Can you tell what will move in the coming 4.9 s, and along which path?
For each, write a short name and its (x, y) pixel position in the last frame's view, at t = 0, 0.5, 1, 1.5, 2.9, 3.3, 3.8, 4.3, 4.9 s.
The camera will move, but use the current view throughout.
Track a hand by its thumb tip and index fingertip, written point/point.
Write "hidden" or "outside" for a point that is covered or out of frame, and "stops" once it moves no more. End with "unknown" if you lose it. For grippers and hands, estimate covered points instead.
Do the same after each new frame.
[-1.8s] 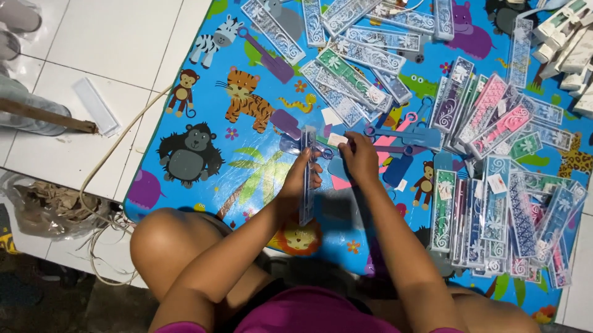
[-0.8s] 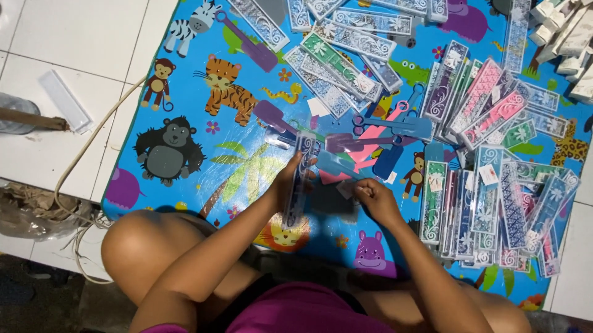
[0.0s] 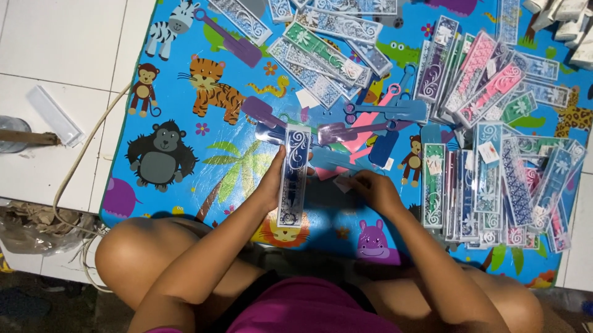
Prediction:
clear patterned case with navy comb: (294, 176) (300, 182) (304, 187) (312, 192) (308, 202) (307, 204) (308, 206) stops
small white paper label: (344, 183) (350, 176) (351, 171) (354, 167) (355, 168) (349, 174) stops
left hand: (283, 146)/(311, 156) (296, 154)/(320, 162) (311, 177)/(315, 171) (322, 189)/(323, 186) (319, 184)/(318, 187) (318, 181)/(320, 188) (323, 190)/(323, 201) (321, 187)/(328, 199) (322, 192)/(329, 201)
right hand: (351, 180)/(351, 182) (348, 179)/(354, 177) (355, 170)/(355, 161) (357, 165)/(359, 159) (358, 167)/(358, 161) (356, 172)/(352, 172) (352, 173)/(349, 176) (351, 176)/(350, 179) (352, 174)/(346, 175)

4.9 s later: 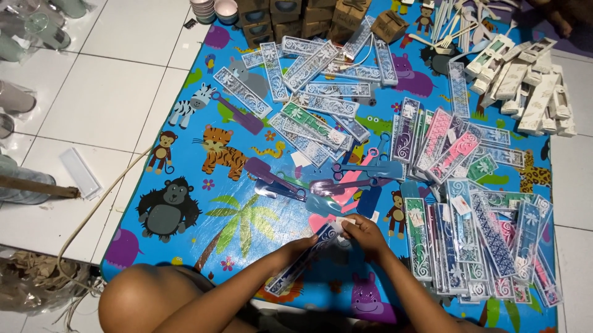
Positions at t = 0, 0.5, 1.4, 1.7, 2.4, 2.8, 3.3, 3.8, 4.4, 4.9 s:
clear patterned case with navy comb: (304, 256) (303, 259) (306, 259) (305, 258) (305, 259) (307, 256) (331, 220) (336, 202) stops
small white paper label: (341, 225) (341, 229) (339, 229) (336, 227) (336, 230) (335, 230) (361, 205) (369, 198) hidden hidden
left hand: (316, 237)/(323, 248) (317, 240)/(320, 253) (319, 237)/(326, 249) (319, 236)/(323, 249) (321, 236)/(324, 250) (319, 237)/(322, 242) (309, 230)/(314, 221) (295, 208)/(297, 202) (295, 211)/(299, 208) (301, 216)/(307, 211)
right hand: (344, 222)/(339, 224) (343, 232)/(341, 236) (341, 231)/(339, 231) (343, 225)/(341, 224) (341, 232)/(338, 226) (341, 226)/(340, 223) (362, 209)/(369, 200) (377, 200)/(380, 194) (384, 197)/(389, 185) (352, 216)/(355, 201)

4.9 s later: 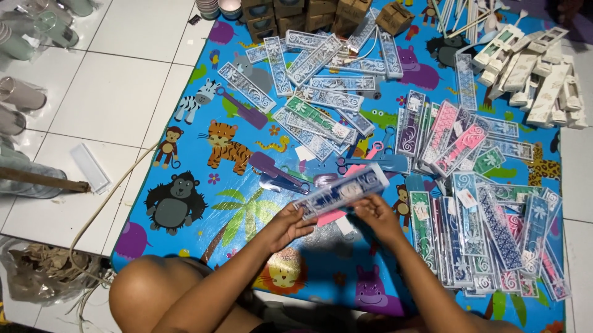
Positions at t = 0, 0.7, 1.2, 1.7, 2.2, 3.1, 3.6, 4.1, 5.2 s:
clear patterned case with navy comb: (341, 192) (345, 213) (336, 225) (335, 232) (336, 232) (337, 231) (338, 232) (338, 230) (338, 219)
left hand: (304, 210)/(309, 205) (312, 230)/(311, 217) (315, 230)/(316, 213) (320, 235)/(327, 225) (321, 234)/(328, 226) (322, 233)/(329, 225) (323, 234)/(330, 225) (320, 229)/(326, 223) (328, 224)/(327, 217)
right hand: (354, 210)/(358, 195) (347, 222)/(351, 226) (339, 230)/(334, 221) (340, 232)/(332, 227) (340, 231)/(332, 226) (339, 231)/(333, 225) (342, 230)/(334, 226) (339, 235)/(334, 224) (340, 221)/(342, 208)

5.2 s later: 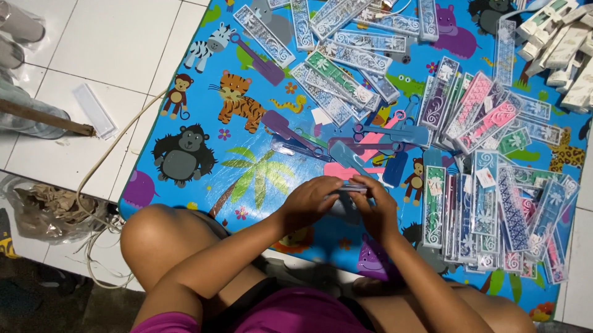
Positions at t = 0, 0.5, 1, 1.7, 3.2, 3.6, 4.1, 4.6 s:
left hand: (340, 192)/(342, 184) (334, 190)/(331, 182) (333, 189)/(332, 178) (328, 190)/(339, 185) (335, 190)/(347, 189) stops
right hand: (351, 191)/(356, 177) (358, 191)/(365, 187) (356, 193)/(363, 184) (356, 193)/(354, 189) (353, 194)/(351, 193) (353, 193)/(354, 193) (354, 194)/(354, 189) (350, 196)/(351, 187)

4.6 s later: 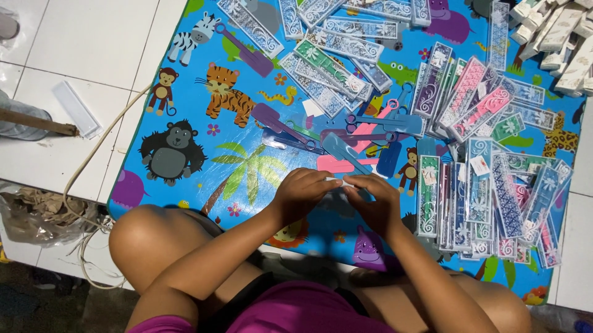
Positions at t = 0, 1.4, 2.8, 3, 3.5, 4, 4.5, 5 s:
clear patterned case with navy comb: (339, 182) (323, 166) (344, 162) (345, 164) (342, 164) (325, 170) (319, 164) (323, 171)
left hand: (329, 182)/(340, 181) (328, 178)/(327, 172) (327, 202)/(326, 186) (330, 205)/(328, 183) (334, 209)/(332, 180) (330, 202)/(322, 181) (320, 194)/(318, 181) (320, 194)/(317, 193)
right hand: (344, 188)/(344, 178) (333, 191)/(332, 181) (337, 189)/(338, 178) (329, 190)/(337, 179) (332, 194)/(340, 181) (332, 195)/(329, 181) (331, 195)/(328, 184) (326, 196)/(321, 193)

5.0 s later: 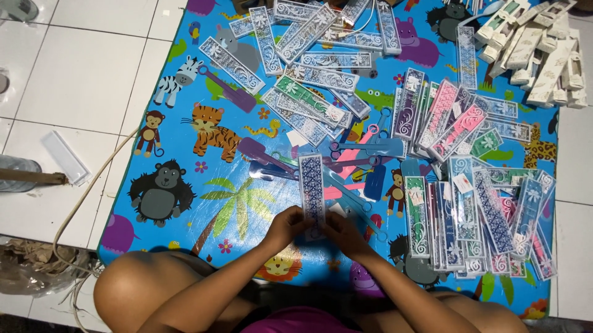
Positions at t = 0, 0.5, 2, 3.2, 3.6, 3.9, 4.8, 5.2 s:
clear patterned case with navy comb: (313, 196) (316, 194) (317, 192) (313, 180) (329, 167) (445, 124) (444, 137) (444, 137)
small white paper label: hidden hidden (316, 227) (321, 214) (335, 199) (434, 155) stops
left hand: (313, 220)/(309, 218) (317, 221)/(319, 212) (315, 218)/(315, 217) (314, 216)/(314, 208) (312, 213)/(314, 206) (311, 214)/(313, 206) (310, 215)/(313, 206) (308, 210)/(310, 201)
right hand: (318, 222)/(313, 218) (319, 221)/(323, 199) (321, 214)/(318, 209) (321, 215)/(319, 212) (343, 203)/(337, 202) (440, 164)/(439, 163) (423, 169)/(440, 164) (367, 190)/(367, 180)

